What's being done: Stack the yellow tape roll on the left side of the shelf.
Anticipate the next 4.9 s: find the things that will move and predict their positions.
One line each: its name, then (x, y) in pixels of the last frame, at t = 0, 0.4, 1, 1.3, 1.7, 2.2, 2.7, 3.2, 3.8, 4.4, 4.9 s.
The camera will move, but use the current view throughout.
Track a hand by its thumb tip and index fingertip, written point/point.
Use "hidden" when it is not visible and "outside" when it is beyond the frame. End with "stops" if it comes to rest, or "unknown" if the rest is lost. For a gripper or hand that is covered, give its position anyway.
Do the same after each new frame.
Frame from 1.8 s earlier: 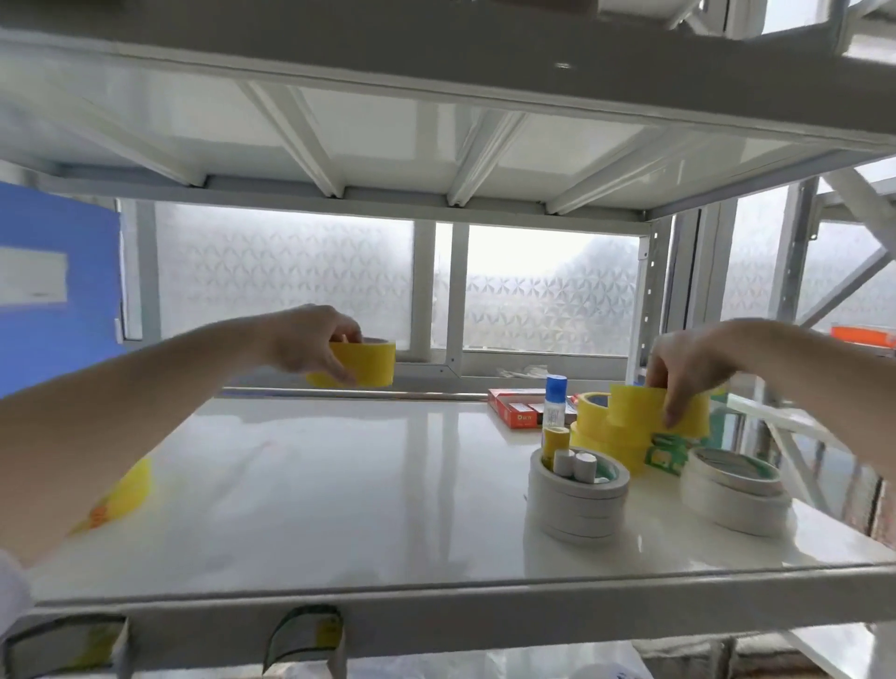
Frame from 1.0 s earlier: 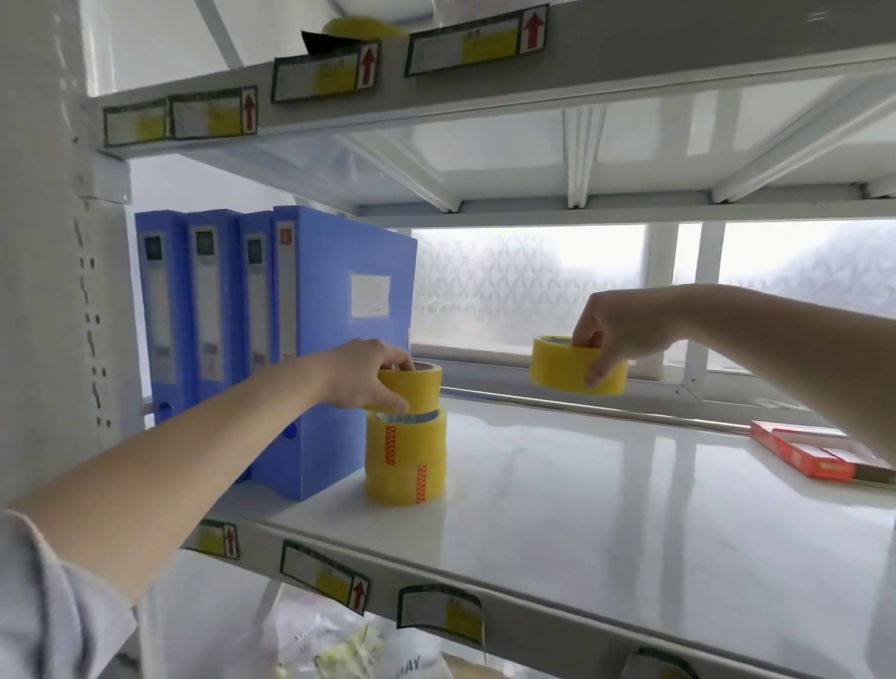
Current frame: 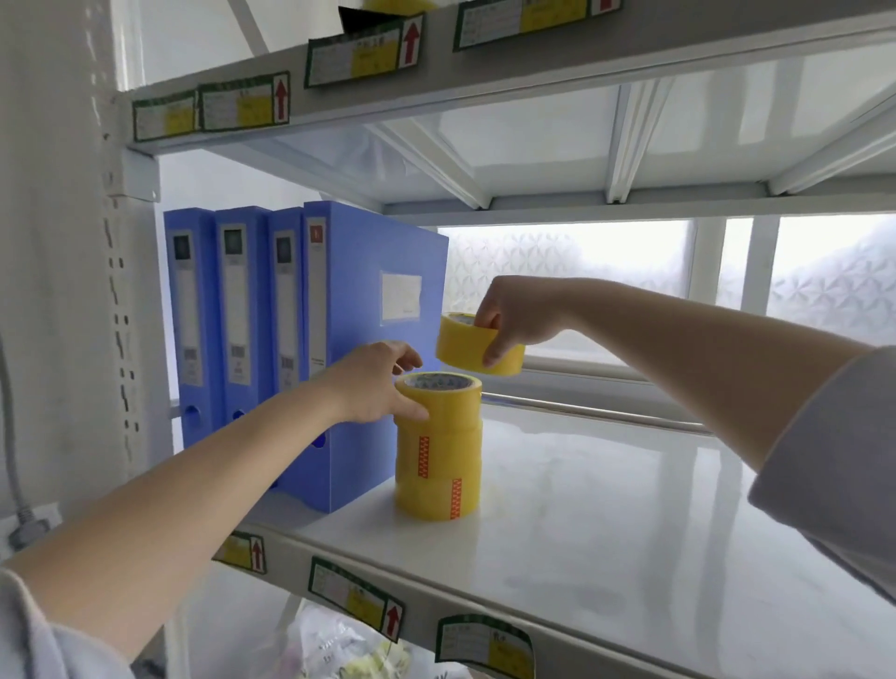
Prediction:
yellow tape roll: (479, 346) (438, 361) stops
left hand: (430, 414)/(422, 361) (409, 429)/(389, 383) (423, 449)/(415, 417) (577, 469)/(569, 442) outside outside outside outside outside outside outside
right hand: (478, 363)/(475, 342) (432, 375)/(428, 347) (539, 374)/(526, 354) (859, 425)/(806, 397) outside outside outside outside outside outside outside

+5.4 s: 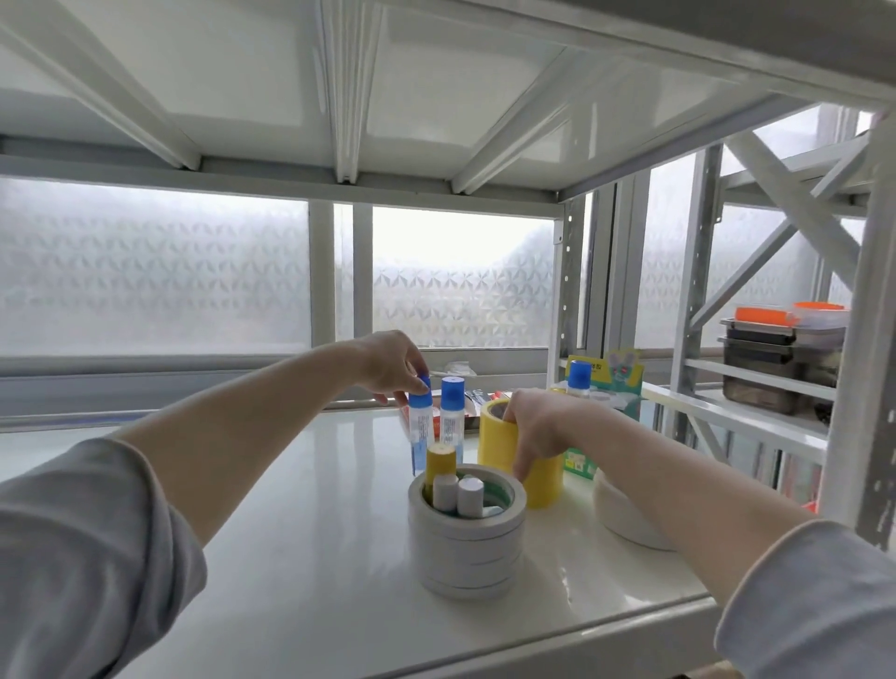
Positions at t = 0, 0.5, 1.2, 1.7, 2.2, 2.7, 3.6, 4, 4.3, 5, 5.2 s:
pair of yellow tape rolls: (518, 454) (511, 299) outside outside outside outside outside stops
left hand: (428, 387)/(426, 379) (347, 370)/(350, 339) outside outside outside outside outside outside outside outside outside
right hand: (505, 485)/(500, 421) (490, 329)/(493, 251) outside outside outside outside outside outside outside outside outside

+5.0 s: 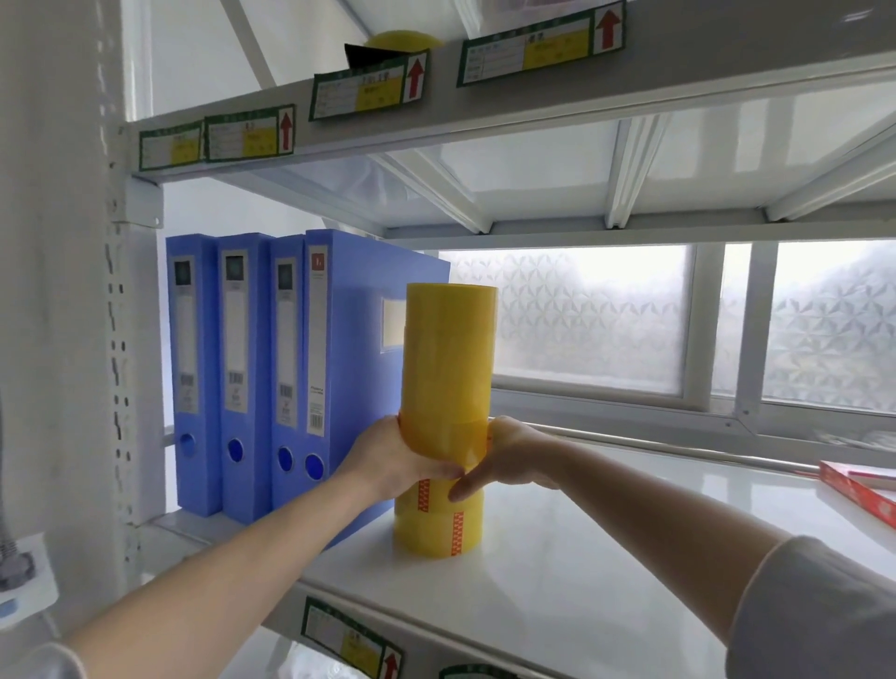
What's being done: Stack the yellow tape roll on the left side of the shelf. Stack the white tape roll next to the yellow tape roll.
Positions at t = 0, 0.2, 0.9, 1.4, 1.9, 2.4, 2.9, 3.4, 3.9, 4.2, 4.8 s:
left hand: (469, 469)/(438, 424) (465, 473)/(435, 434) (830, 554)/(776, 520) outside outside outside outside outside outside outside outside
right hand: (449, 503)/(448, 448) (447, 506)/(443, 451) outside outside outside outside outside outside outside outside outside

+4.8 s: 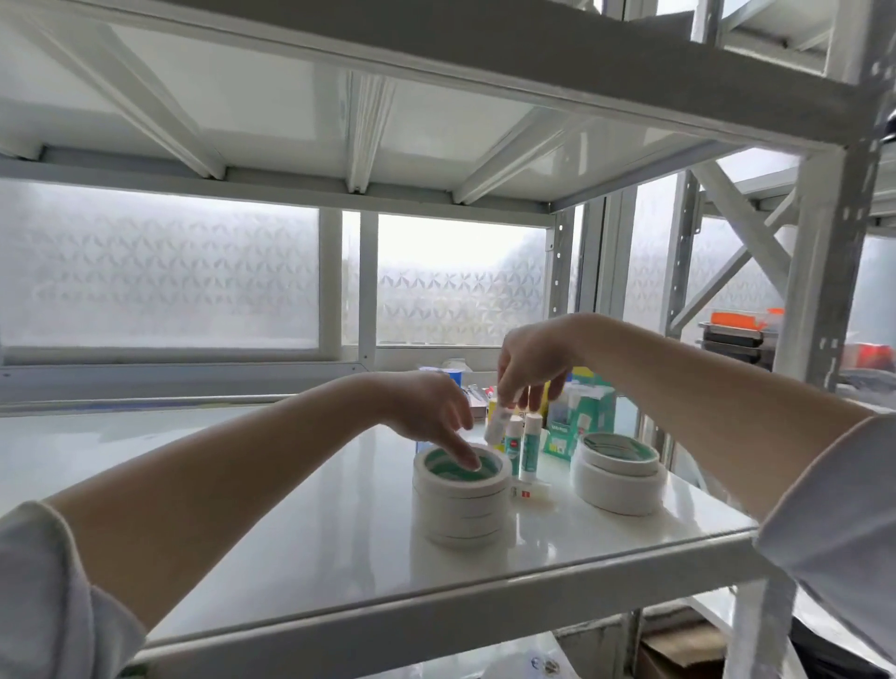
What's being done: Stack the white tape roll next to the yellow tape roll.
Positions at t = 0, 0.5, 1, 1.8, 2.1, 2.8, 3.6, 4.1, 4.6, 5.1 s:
tall stack of white tape rolls: (462, 497) (462, 504) (461, 502) (450, 505) (341, 509) outside (11, 527) (3, 538) stops
short stack of white tape rolls: (617, 473) (617, 473) (617, 473) (632, 483) (637, 422) (197, 393) (115, 413) outside outside outside
white glue stick with red logo: (497, 424) (557, 459) (550, 451) stops
left hand: (482, 460)/(474, 425) (507, 502)/(492, 483) (504, 534)/(480, 494) (489, 547)/(472, 494) (367, 556)/(343, 510) (5, 574)/outside (15, 523)/outside outside outside (143, 591)/(166, 543)
right hand: (498, 400)/(505, 405) (551, 442)/(562, 440) (554, 443)/(572, 428) (632, 516)/(618, 470) (641, 459)/(630, 423) (190, 435)/(210, 388) (99, 463)/(126, 405) outside outside (302, 440)/(307, 407)

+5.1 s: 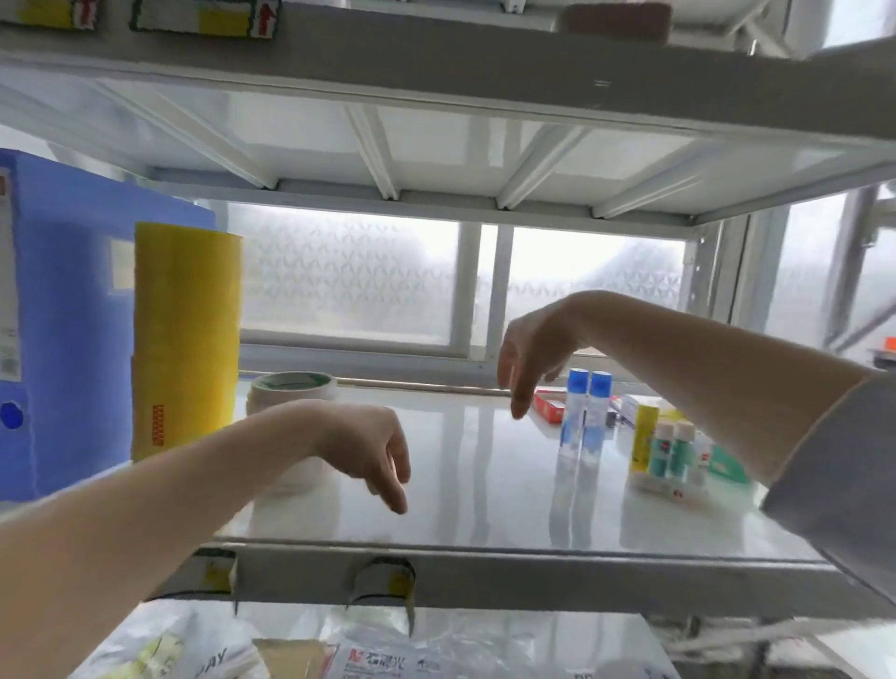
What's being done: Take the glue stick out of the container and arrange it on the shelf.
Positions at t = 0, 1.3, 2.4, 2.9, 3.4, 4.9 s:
clear glue bottle with blue cap: (573, 413) (559, 416) (400, 433) (403, 431) (402, 431) (401, 412)
clear glue bottle with blue cap: (595, 416) (595, 407) (430, 429) (426, 427) (425, 425) hidden
left hand: (411, 507)/(408, 480) (572, 382)/(563, 376) (411, 397)/(414, 380) (414, 402)/(417, 379) (406, 409)/(411, 387) (616, 421)/(606, 397)
right hand: (513, 415)/(504, 391) (580, 386)/(586, 377) (414, 395)/(434, 375) (420, 401)/(432, 381) (424, 406)/(433, 394) (747, 405)/(745, 385)

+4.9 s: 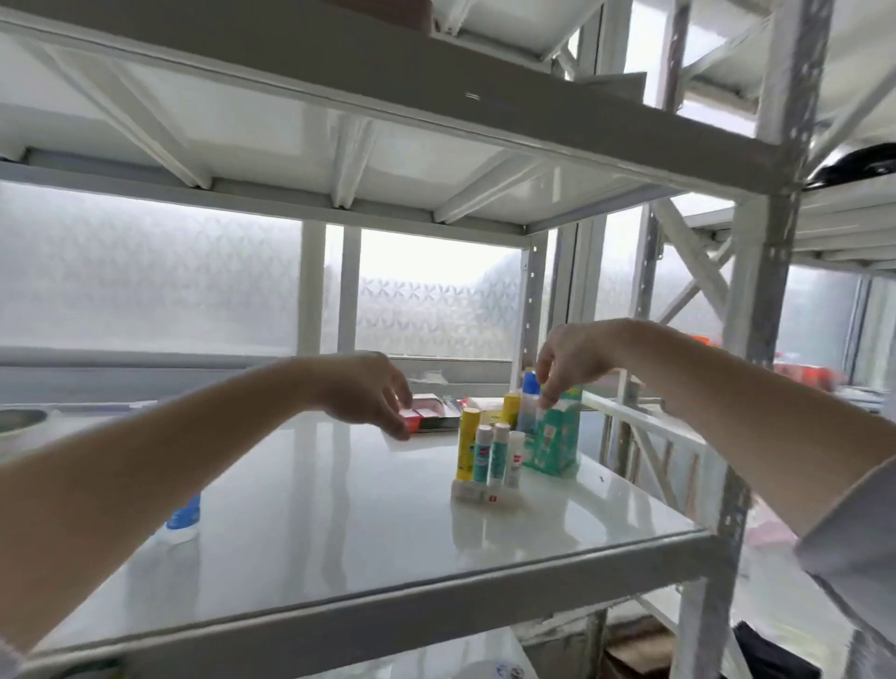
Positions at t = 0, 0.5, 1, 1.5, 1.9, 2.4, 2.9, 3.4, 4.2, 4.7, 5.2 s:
clear glue bottle with blue cap: (528, 403) (533, 401) (524, 365) (360, 420) (257, 470) (241, 461) (232, 471) (228, 466) (220, 444) stops
left hand: (411, 435)/(411, 409) (466, 429)/(465, 394) (443, 421)/(444, 399) (333, 449)/(334, 404) (229, 533)/(232, 474) (255, 495)/(239, 478) (224, 524)/(215, 504) (146, 553)/(152, 516) (224, 556)/(232, 521) (456, 428)/(467, 383) (481, 411)/(485, 403)
right hand: (534, 406)/(540, 386) (529, 397)/(537, 372) (522, 345)/(522, 328) (348, 373)/(364, 356) (233, 432)/(251, 394) (212, 458)/(244, 433) (220, 489)/(218, 455) (214, 482)/(214, 450) (322, 490)/(324, 453) (527, 401)/(528, 382) (512, 396)/(514, 389)

